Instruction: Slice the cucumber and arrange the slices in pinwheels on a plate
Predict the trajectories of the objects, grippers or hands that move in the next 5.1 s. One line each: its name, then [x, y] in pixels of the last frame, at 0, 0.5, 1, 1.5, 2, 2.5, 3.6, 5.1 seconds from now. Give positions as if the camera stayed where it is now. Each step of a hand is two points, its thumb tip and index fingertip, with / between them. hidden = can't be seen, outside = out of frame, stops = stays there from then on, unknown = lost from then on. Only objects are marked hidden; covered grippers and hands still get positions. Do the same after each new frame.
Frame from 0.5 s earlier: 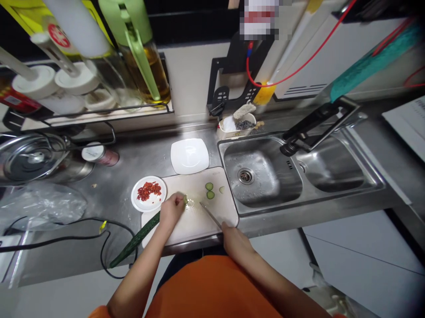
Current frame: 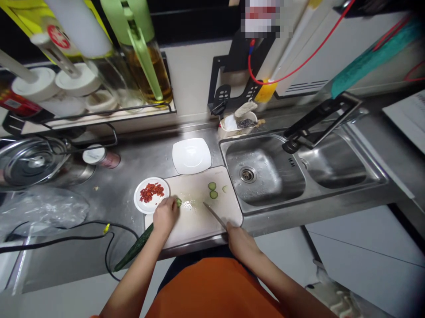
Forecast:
cucumber slice: [212, 185] [212, 185] [215, 186] [207, 189] [199, 198] [199, 199] [200, 199] hidden
left hand: [176, 202]/[177, 200] [210, 189]/[209, 185] [214, 188]/[213, 185] [205, 190]/[205, 187] [197, 203]/[198, 198] [197, 203]/[197, 197] [197, 201]/[197, 201] [211, 193]/[211, 192]
right hand: [238, 238]/[227, 230] [237, 239]/[226, 232] [240, 236]/[229, 231] [240, 234]/[230, 229] [239, 232]/[228, 224] [228, 226]/[219, 216] [240, 233]/[228, 226] [240, 234]/[228, 226]

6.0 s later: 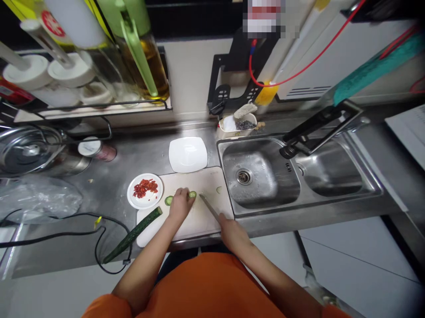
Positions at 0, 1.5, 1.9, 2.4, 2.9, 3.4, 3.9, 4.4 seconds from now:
kitchen knife with black handle: [214, 212] [204, 209] [208, 215] [211, 216] [219, 203] [227, 190] [226, 187] [221, 184]
cucumber slice: [193, 194] [193, 195] [193, 194] [176, 196] [170, 200] stops
left hand: [192, 196]/[190, 193] [191, 198]/[191, 193] [190, 198]/[190, 194] [173, 197]/[174, 195] [165, 200]/[166, 197] [170, 196]/[171, 194] [173, 185]/[174, 182] [175, 166]/[172, 166]
right hand: [229, 229]/[220, 221] [217, 226]/[210, 213] [225, 232]/[216, 223] [228, 232]/[218, 223] unknown

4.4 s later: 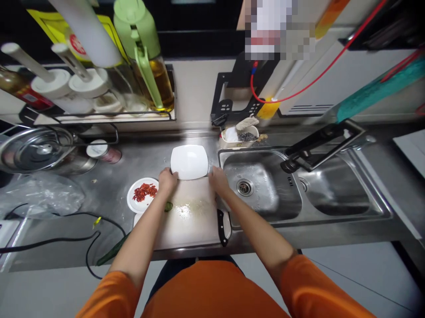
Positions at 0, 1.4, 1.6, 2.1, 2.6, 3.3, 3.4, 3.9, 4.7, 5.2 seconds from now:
white square plate: [189, 162] [194, 199] stops
cucumber slice: [169, 206] [169, 206] [169, 206] [169, 206] [169, 204] [191, 201] [192, 201] [195, 189] stops
left hand: [176, 172]/[172, 172] [177, 212]/[175, 208] [177, 212]/[174, 209] [165, 207]/[163, 203] [166, 207]/[166, 209] [187, 194]/[188, 199] [189, 195]/[189, 196] [190, 184]/[192, 182] [191, 180]/[193, 179] [190, 185]/[194, 178]
right hand: [212, 174]/[211, 172] [215, 207]/[216, 197] [215, 207]/[216, 197] [211, 209]/[211, 197] [200, 213]/[198, 208] [193, 199]/[192, 201] [194, 199]/[193, 201] [198, 189]/[199, 190] [198, 185]/[197, 185] [198, 197]/[193, 188]

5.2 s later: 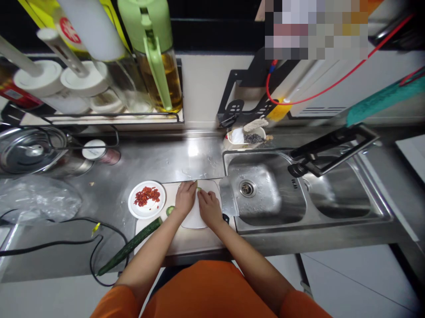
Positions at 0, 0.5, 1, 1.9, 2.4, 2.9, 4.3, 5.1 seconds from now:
cucumber slice: hidden hidden hidden [172, 210] [171, 211] [178, 214] [198, 186] [198, 187]
left hand: [195, 189]/[199, 182] [195, 189]/[199, 182] [191, 189]/[196, 182] [170, 213]/[170, 208] [170, 213]/[168, 208] [179, 214]/[176, 213] [193, 189]/[193, 187] [194, 189]/[195, 188]
right hand: [202, 201]/[197, 192] [202, 201]/[197, 191] [202, 202]/[198, 193] [198, 216]/[194, 210] [191, 216]/[187, 211] [184, 212]/[182, 211] [203, 184]/[201, 184] [202, 184]/[202, 185]

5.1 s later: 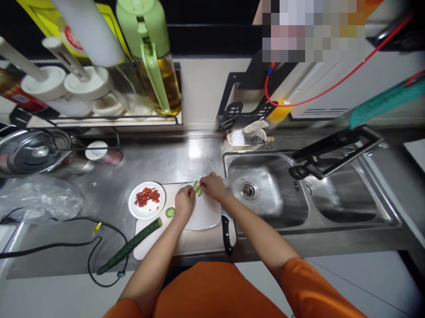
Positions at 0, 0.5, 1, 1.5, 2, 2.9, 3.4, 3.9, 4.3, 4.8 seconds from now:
cucumber slice: [170, 212] [170, 212] [170, 212] [170, 212] [170, 212] [171, 213] [197, 193] stops
left hand: [193, 191]/[195, 190] [192, 191]/[195, 191] [192, 192]/[195, 191] [181, 195]/[183, 193] [168, 213]/[167, 207] [166, 215]/[168, 213] [194, 197]/[195, 194] [195, 193]/[197, 193] stops
right hand: [202, 185]/[201, 186] [201, 184]/[201, 185] [202, 185]/[202, 187] [202, 194]/[202, 196] [198, 222]/[199, 225] [200, 216]/[199, 219] [203, 188]/[199, 183] [202, 186]/[201, 186] stops

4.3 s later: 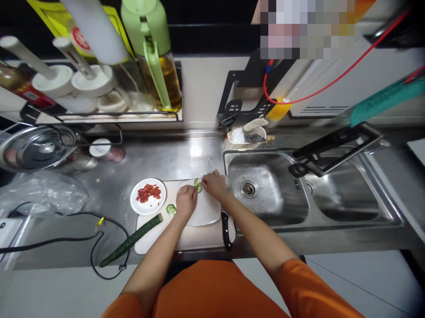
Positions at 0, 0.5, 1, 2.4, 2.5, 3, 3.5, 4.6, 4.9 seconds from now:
cucumber slice: [171, 209] [171, 209] [171, 209] [171, 209] [171, 209] [171, 209] [171, 209] [191, 211] [200, 210]
left hand: [196, 190]/[198, 188] [196, 190]/[198, 187] [196, 191]/[200, 187] [197, 190]/[200, 186] [197, 190]/[200, 186] [196, 192]/[199, 187] [169, 213]/[167, 209] [189, 211]/[188, 210] [197, 203]/[200, 208]
right hand: [202, 181]/[204, 184] [203, 181]/[203, 183] [203, 181]/[204, 183] [201, 188]/[202, 184] [201, 187]/[202, 184] [202, 189]/[202, 185] [203, 217]/[202, 213] [193, 209]/[191, 210] [203, 206]/[202, 208]

